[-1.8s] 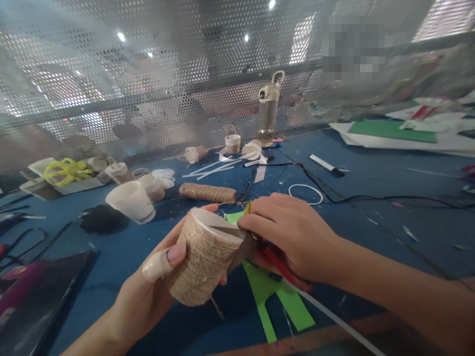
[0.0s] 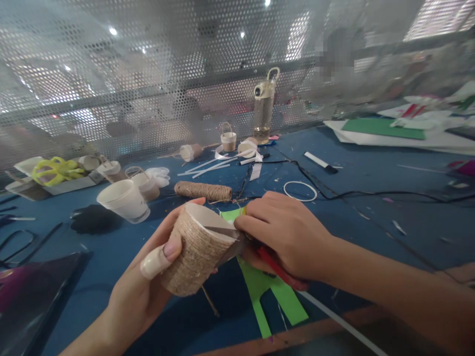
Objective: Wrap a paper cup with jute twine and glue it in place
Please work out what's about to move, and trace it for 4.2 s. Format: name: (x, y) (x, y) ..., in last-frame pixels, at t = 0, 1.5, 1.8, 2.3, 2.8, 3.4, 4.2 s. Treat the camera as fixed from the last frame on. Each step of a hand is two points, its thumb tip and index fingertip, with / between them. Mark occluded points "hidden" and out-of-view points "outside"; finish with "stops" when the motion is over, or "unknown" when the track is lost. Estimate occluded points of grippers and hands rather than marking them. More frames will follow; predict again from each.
left hand: (185, 230)/(200, 202) (186, 229)/(193, 204) (181, 225)/(191, 200) (181, 233)/(190, 201) (185, 232)/(192, 200) (179, 235)/(188, 200) (178, 236)/(186, 200)
right hand: (248, 228)/(245, 237) (242, 241)/(250, 247) (242, 241)/(247, 245) (242, 242)/(247, 246) (241, 242)/(247, 244) (244, 240)/(249, 244) (239, 242)/(249, 247)

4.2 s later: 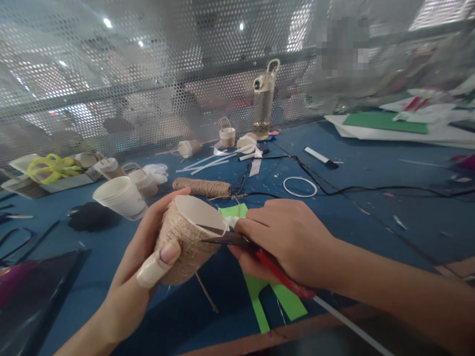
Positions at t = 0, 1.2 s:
left hand: (173, 233)/(182, 196) (182, 241)/(183, 197)

